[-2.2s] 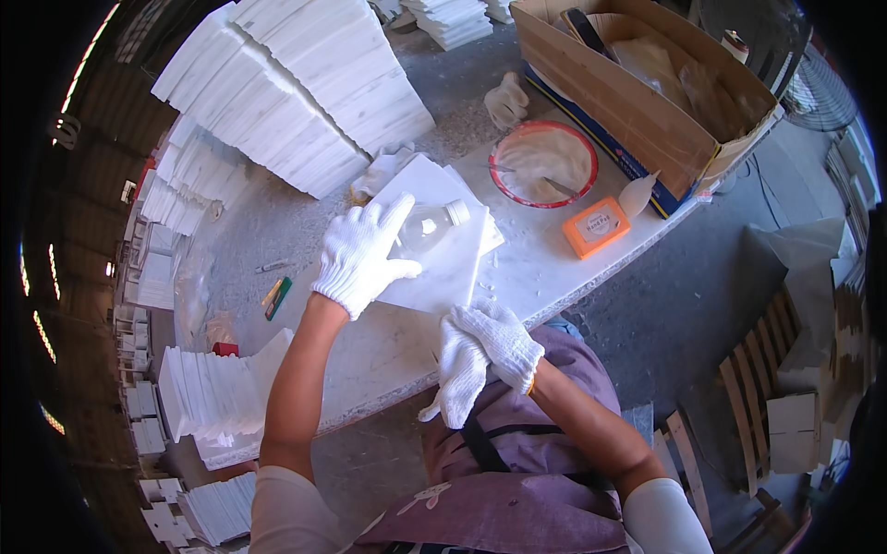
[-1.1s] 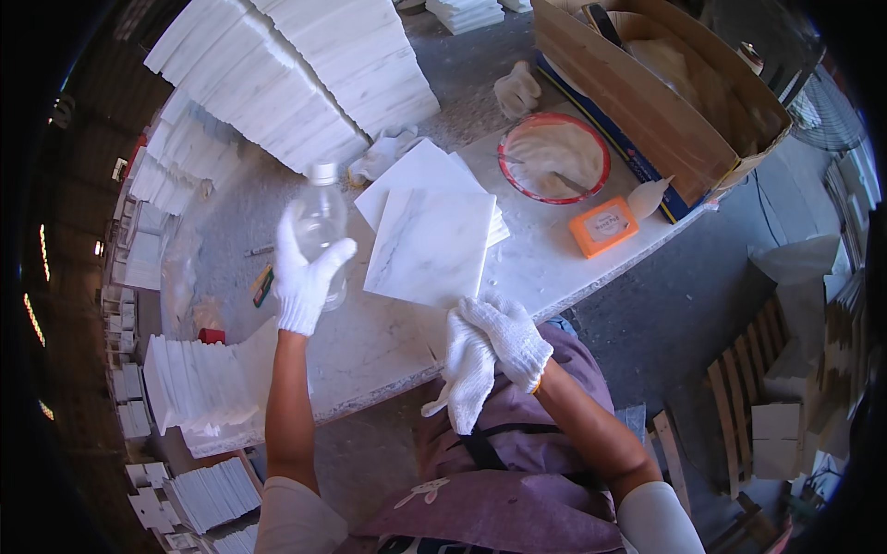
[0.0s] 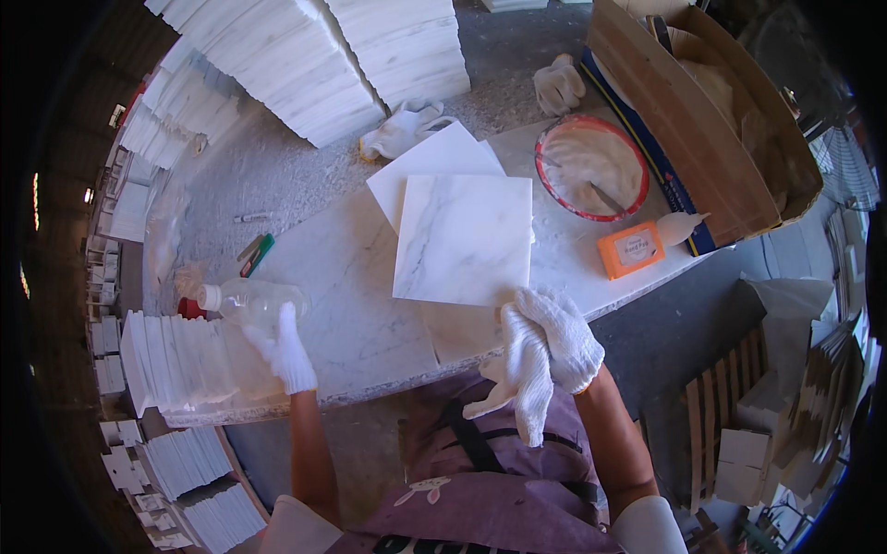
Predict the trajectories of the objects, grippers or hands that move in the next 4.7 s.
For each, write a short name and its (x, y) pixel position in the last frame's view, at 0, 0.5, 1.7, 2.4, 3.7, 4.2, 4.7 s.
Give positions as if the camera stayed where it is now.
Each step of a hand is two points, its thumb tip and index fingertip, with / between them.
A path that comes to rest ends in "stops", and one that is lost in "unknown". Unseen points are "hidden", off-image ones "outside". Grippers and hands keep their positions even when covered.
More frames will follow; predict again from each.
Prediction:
white knit glove with yellow cuff: (524, 371) (531, 372) (536, 248) (539, 258) (502, 261) (512, 261) (518, 252)
left hand: (284, 308)/(244, 309) (440, 253)/(429, 216) (486, 206)/(478, 185) (489, 206)/(480, 184) (456, 206)/(451, 183) (466, 210)/(459, 186) (481, 206)/(473, 182)
right hand: (525, 289)/(506, 309) (538, 291)/(519, 299) (539, 192)/(548, 196) (540, 201)/(553, 203) (518, 202)/(524, 198) (527, 204)/(533, 200) (525, 202)/(534, 195)

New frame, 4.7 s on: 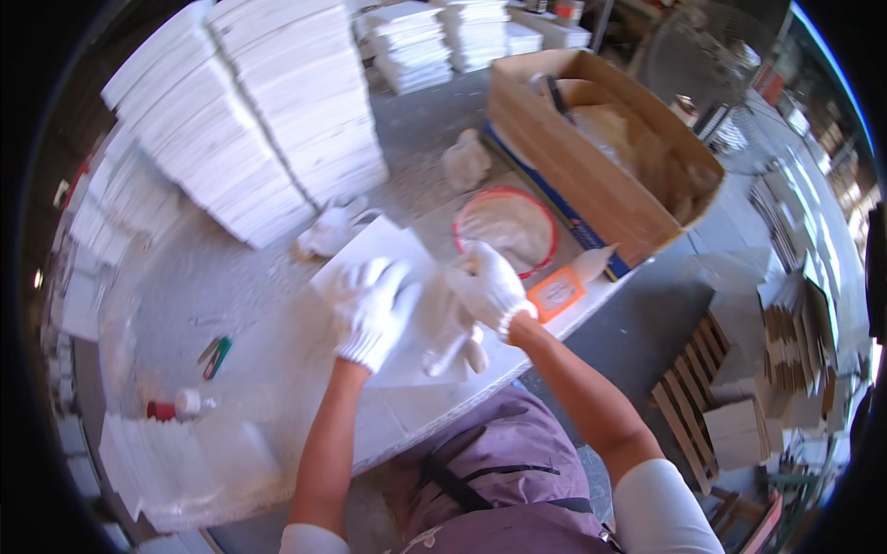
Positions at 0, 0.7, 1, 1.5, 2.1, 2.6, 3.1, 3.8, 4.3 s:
white knit glove with yellow cuff: (455, 321) (463, 308) (466, 316) (504, 429) (483, 431) (479, 428) (468, 429) (279, 310) (285, 331)
left hand: (414, 288)/(403, 268) (413, 286)/(406, 266) (414, 286)/(404, 270) (417, 288)/(408, 270) (450, 405)/(451, 385) (372, 380)/(378, 365) (378, 355)/(385, 343) (371, 381)/(391, 368) (386, 359)/(398, 362)
right hand: (451, 277)/(459, 268) (459, 263)/(465, 258) (457, 271)/(464, 267) (478, 388)/(470, 372) (458, 403)/(441, 380) (459, 383)/(443, 378) (472, 400)/(457, 388) (299, 421)/(293, 332) (532, 391)/(529, 390)

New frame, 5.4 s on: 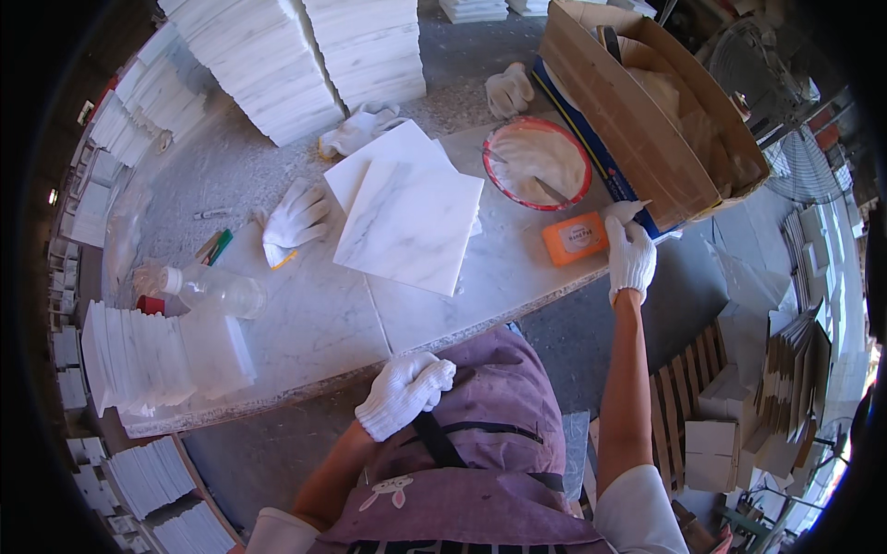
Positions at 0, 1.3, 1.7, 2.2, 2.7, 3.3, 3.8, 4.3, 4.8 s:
small translucent squeeze bottle with nozzle: (624, 213) (415, 103) hidden hidden hidden (258, 74) (292, 317) (311, 302) (314, 302)
left hand: (445, 365)/(445, 382) (377, 153)/(384, 106) unknown
right hand: (613, 222)/(618, 228) (526, 314)/(518, 299) (488, 369)/(485, 348) (472, 391)/(469, 367) (486, 390)/(486, 376) (505, 362)/(519, 343) (548, 289)/(556, 275) (571, 201)/(570, 189) (568, 201)/(563, 195)

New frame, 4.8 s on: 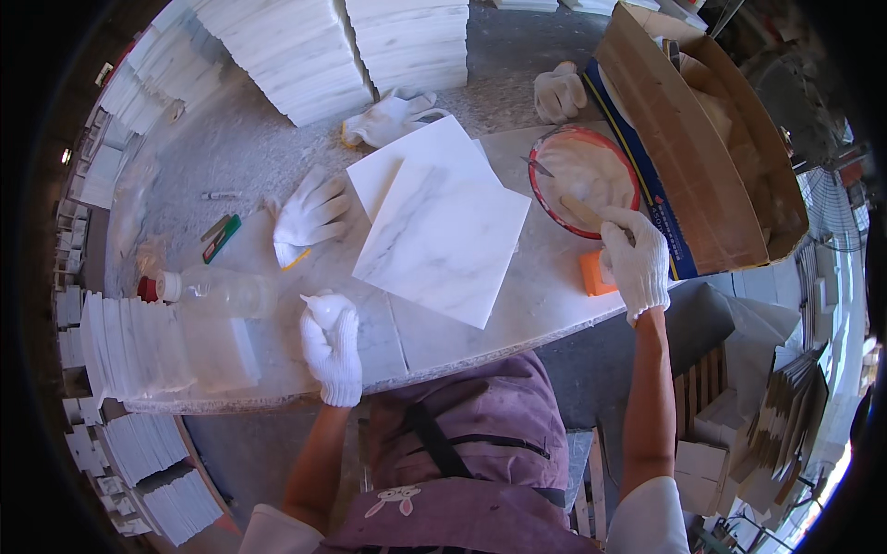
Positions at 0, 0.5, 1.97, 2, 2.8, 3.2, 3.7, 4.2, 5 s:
small translucent squeeze bottle with nozzle: (326, 309) (328, 309) (345, 311) (344, 312) (340, 301) (337, 297) (334, 279) stops
flat metal scraper blade: (582, 212) (598, 209) (444, 183) (443, 182) (600, 233) (553, 204) (446, 189) (419, 184) (423, 195)
left hand: (347, 314)/(325, 296) (348, 315)/(326, 295) (365, 318)/(342, 303) (364, 318)/(342, 302) (365, 306)/(344, 295) (360, 302)/(338, 289) (356, 280)/(334, 266) (359, 289)/(338, 277) (357, 287)/(334, 272)
right hand: (610, 227)/(605, 218) (613, 226)/(607, 215) (485, 194)/(482, 177) (487, 194)/(483, 176) (580, 279)/(565, 255) (555, 249)/(537, 222) (477, 211)/(464, 175) (459, 211)/(445, 187) (463, 225)/(439, 195)

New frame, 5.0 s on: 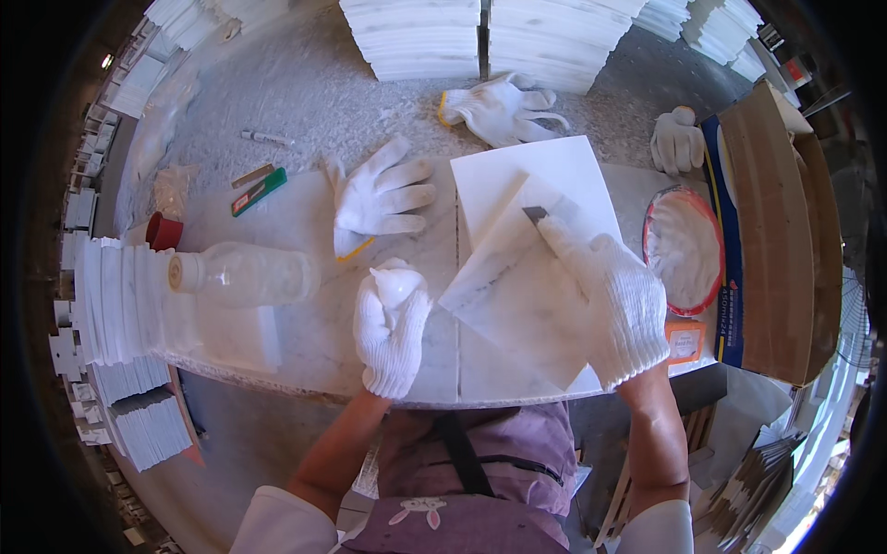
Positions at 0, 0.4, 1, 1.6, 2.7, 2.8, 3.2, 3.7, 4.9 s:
small translucent squeeze bottle with nozzle: (394, 285) (388, 277) (413, 204) (432, 191) (464, 189) (465, 189) (465, 189) (453, 185) (468, 191)
flat metal scraper blade: (541, 223) (527, 244) (505, 278) (503, 265) (498, 323) (498, 323) (509, 316) hidden (536, 317)
left hand: (422, 294)/(399, 271) (411, 289)/(388, 260) (427, 230)/(414, 186) (432, 215)/(421, 162) (439, 206)/(456, 163) (439, 203)/(456, 162) (440, 203)/(460, 163) (437, 206)/(446, 164) (438, 205)/(460, 162)
right hand: (574, 271)/(555, 227) (571, 254)/(552, 213) (528, 340)/(528, 286) (526, 328)/(531, 275) (518, 383)/(526, 330) (519, 382)/(527, 330) (533, 372)/(538, 324) (557, 242)/(550, 195) (556, 368)/(562, 328)

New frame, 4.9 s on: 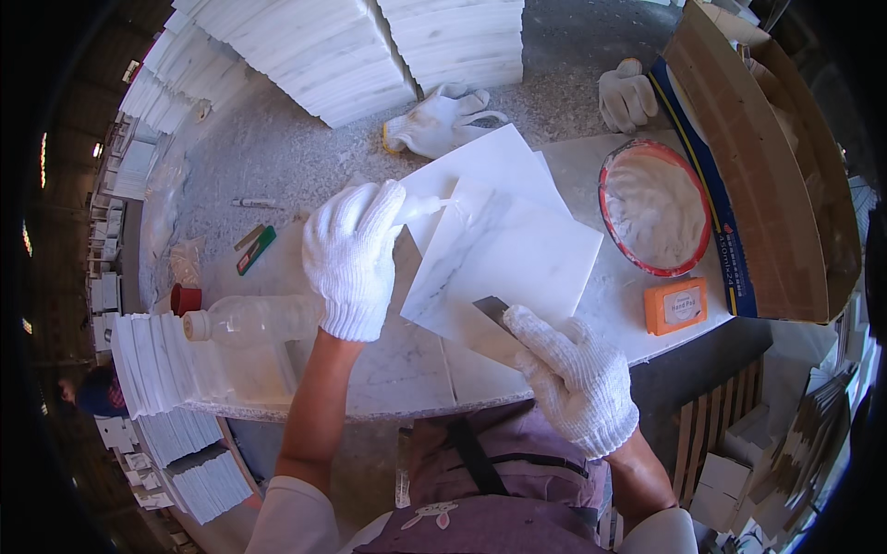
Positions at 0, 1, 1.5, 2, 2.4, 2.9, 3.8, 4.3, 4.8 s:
small translucent squeeze bottle with nozzle: (413, 209) (413, 207) (412, 205) (335, 285) (566, 431) (631, 315) (639, 314) stops
flat metal scraper blade: (493, 312) (496, 310) (499, 308) (567, 348) (705, 359) (715, 384) (718, 391) (703, 398) (689, 435)
left hand: (394, 228)/(395, 187) (392, 226)/(397, 186) (393, 226)/(395, 188) (345, 301)/(330, 257) (564, 430)/(561, 402) (626, 308)/(629, 285) (606, 343)/(608, 308) (508, 352)/(493, 325) (478, 168)/(441, 105)
right hand: (526, 358)/(521, 318) (531, 357)/(527, 319) (528, 357)/(523, 309) (600, 395)/(588, 337) (703, 400)/(710, 339) (704, 418)/(705, 376) (705, 418)/(696, 392) (692, 429)/(680, 400) (681, 462)/(670, 438)

